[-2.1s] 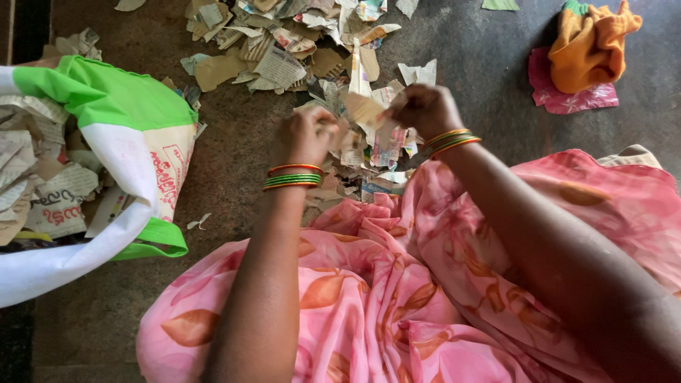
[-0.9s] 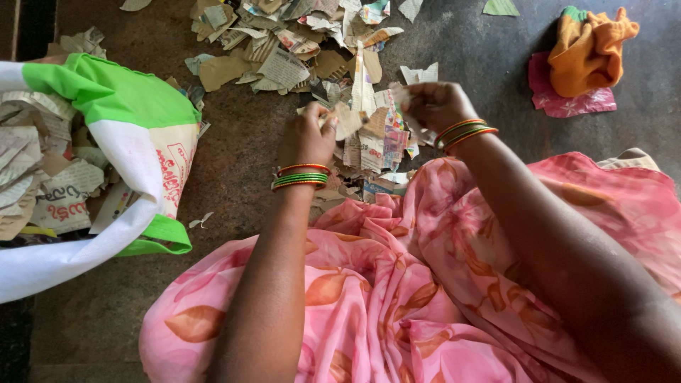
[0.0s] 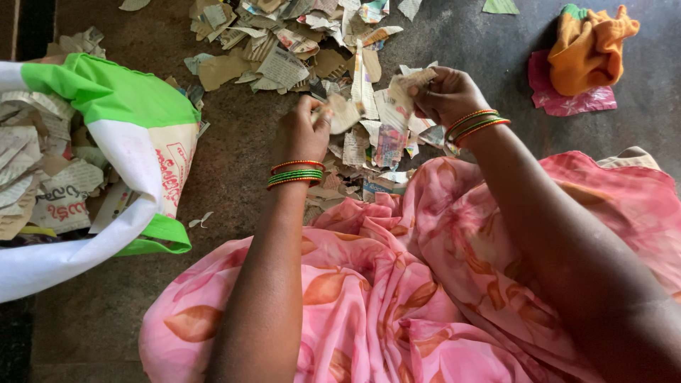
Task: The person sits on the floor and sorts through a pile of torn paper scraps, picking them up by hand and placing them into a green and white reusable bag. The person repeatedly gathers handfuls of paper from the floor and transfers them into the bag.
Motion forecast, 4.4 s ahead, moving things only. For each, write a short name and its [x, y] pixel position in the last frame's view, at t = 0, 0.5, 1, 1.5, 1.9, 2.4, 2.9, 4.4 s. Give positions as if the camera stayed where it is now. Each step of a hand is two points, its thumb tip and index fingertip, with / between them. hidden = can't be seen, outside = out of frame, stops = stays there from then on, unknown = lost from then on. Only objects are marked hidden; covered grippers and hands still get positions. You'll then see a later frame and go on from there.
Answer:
green and white reusable bag: [96, 172] [96, 172] [96, 172] [96, 172] [96, 172] [96, 172] [96, 172] [56, 165]
small bunch of cream paper scraps: [339, 113] [346, 144] [349, 147] [354, 147] [351, 139] [316, 113] outside hidden
handful of torn newspaper scraps: [410, 89] [392, 131] [389, 141] [396, 114] [406, 105] [388, 122] outside outside
left hand: [332, 112]/[323, 110] [357, 153]/[338, 132] [358, 154]/[342, 138] [355, 153]/[345, 145] [352, 144]/[341, 132] [312, 117]/[300, 108] outside outside
right hand: [410, 98]/[409, 94] [397, 145]/[395, 119] [397, 142]/[401, 128] [402, 115]/[413, 110] [411, 104]/[420, 106] [397, 113]/[395, 106] outside [54, 252]/[12, 231]

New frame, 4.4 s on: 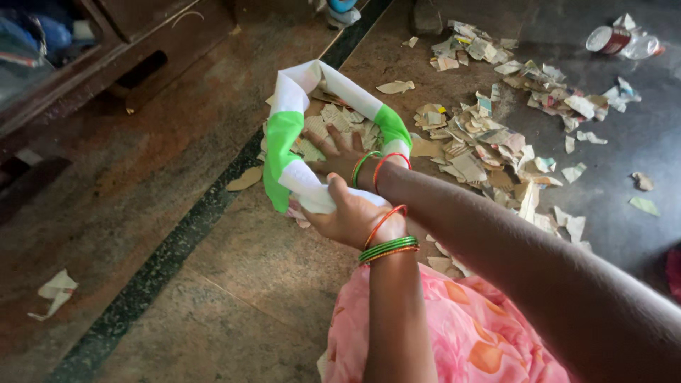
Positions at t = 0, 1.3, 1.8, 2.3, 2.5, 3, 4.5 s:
green and white reusable bag: [335, 144] [385, 176] stops
handful of paper and cardboard scraps: hidden hidden [511, 207] [507, 211] [510, 213] [513, 221] [526, 228]
handful of brownish paper scraps: hidden hidden hidden hidden [544, 190] [559, 224] [583, 222]
left hand: [330, 174]/[295, 188] [563, 207]/[560, 195] [505, 219]/[499, 191] [501, 223]/[496, 197] [501, 221]/[497, 198] [500, 220]/[499, 204] [523, 234]/[519, 227]
right hand: [320, 191]/[299, 167] [593, 238]/[586, 230] [544, 228]/[553, 199] [540, 219]/[533, 198] [536, 218]/[534, 213] [580, 235]/[577, 227] [595, 222]/[600, 223]

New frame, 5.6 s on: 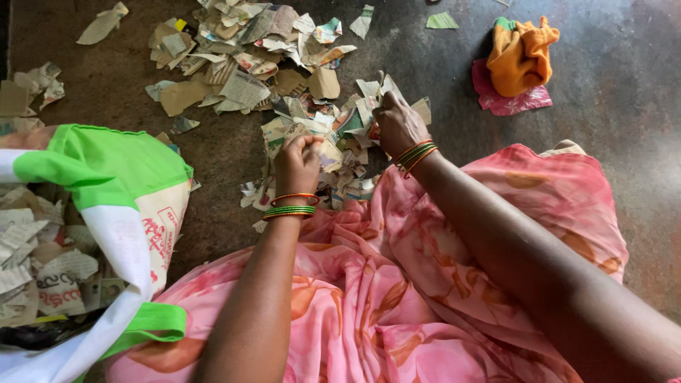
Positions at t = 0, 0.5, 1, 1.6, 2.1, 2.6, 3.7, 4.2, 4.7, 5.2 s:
handful of paper and cardboard scraps: [326, 153] [319, 145] [318, 146] [319, 145] [318, 141] [318, 139] [310, 141] [304, 142] [74, 117] outside
handful of brownish paper scraps: [377, 112] [362, 108] [357, 114] [357, 112] [352, 112] [362, 99] [355, 123] [353, 114] [245, 162] outside
left hand: [318, 144]/[318, 142] [316, 147]/[318, 139] [312, 147]/[317, 138] [315, 147]/[318, 138] [319, 140]/[317, 137] [323, 143]/[312, 140] [312, 149]/[308, 137] [305, 149]/[301, 136] [102, 145]/[29, 98] outside
right hand: [384, 125]/[377, 120] [359, 124]/[359, 124] [357, 138]/[350, 130] [357, 150]/[355, 127] [354, 126]/[353, 120] [371, 112]/[363, 109] [354, 138]/[362, 138] [353, 127]/[358, 124] [246, 164]/[252, 149] outside

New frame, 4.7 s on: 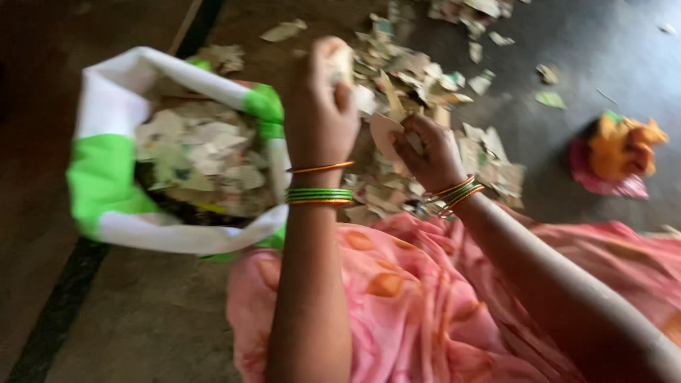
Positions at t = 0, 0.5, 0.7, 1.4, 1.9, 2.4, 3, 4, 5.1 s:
handful of paper and cardboard scraps: [338, 64] [137, 136] hidden hidden hidden hidden hidden hidden hidden
handful of brownish paper scraps: [392, 138] [190, 131] hidden hidden hidden hidden hidden hidden hidden
left hand: [338, 86]/[332, 44] [136, 118]/[79, 97] [182, 94]/[131, 68] [417, 188]/[417, 172] [415, 174]/[408, 146] [404, 188]/[405, 155] [405, 187]/[405, 158] [430, 165]/[421, 160] [413, 174]/[411, 161]
right hand: [394, 139]/[401, 130] [203, 141]/[191, 96] [294, 126]/[279, 92] [503, 163]/[509, 153] [461, 167]/[458, 147] [446, 171]/[444, 155] [432, 191]/[423, 165] [435, 174]/[436, 161] [454, 188]/[455, 170]

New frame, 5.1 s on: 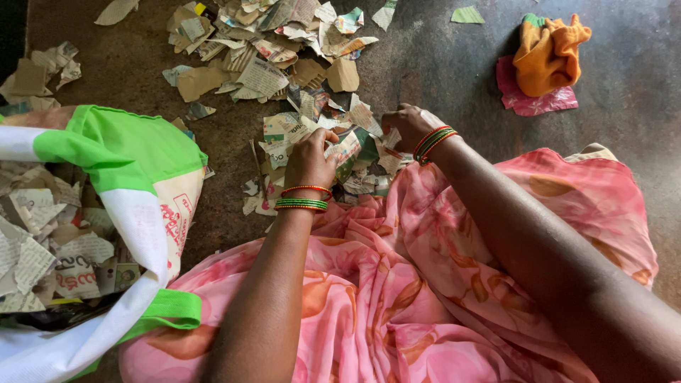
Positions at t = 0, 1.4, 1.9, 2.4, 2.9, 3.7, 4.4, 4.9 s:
small bunch of pinkish newspaper scraps: [344, 148] [359, 158] [358, 142] [360, 142] stops
handful of mixed paper scraps: hidden hidden [398, 155] [387, 141] [407, 127] [401, 144] [386, 152] [414, 117]
left hand: [338, 155]/[332, 141] [357, 148]/[348, 150] [349, 152]/[343, 144] stops
right hand: [392, 151]/[387, 131] [374, 155]/[368, 147] [393, 152]/[397, 135] [391, 160]/[379, 131] [411, 123]/[404, 109] [401, 124]/[398, 122] [382, 178]/[387, 130] [415, 118]/[411, 120]

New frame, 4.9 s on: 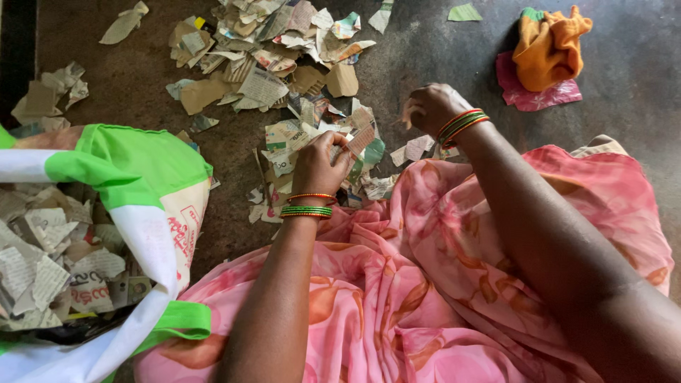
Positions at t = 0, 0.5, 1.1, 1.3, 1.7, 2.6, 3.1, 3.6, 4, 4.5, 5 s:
small bunch of pinkish newspaper scraps: [359, 139] [358, 137] [355, 137] [355, 138] [355, 140] [354, 140] [348, 122] [102, 127] outside hidden hidden
handful of mixed paper scraps: [410, 115] [410, 132] [393, 145] [390, 145] [397, 139] [405, 123] [399, 110] [235, 145] outside [49, 174] [53, 188]
left hand: [348, 153]/[342, 145] [350, 151]/[343, 142] [346, 151]/[340, 143] [347, 151]/[340, 143] [345, 153]/[338, 145] [345, 152]/[338, 144] [337, 136]/[332, 126] [111, 158]/[78, 134] outside outside outside
right hand: [411, 115]/[407, 118] [411, 150]/[401, 124] [393, 159]/[388, 131] [391, 152]/[385, 132] [398, 141]/[396, 135] [400, 116]/[398, 109] [392, 102]/[390, 100] [226, 148]/[214, 143] outside [88, 232]/[43, 208] [131, 213]/[86, 180]

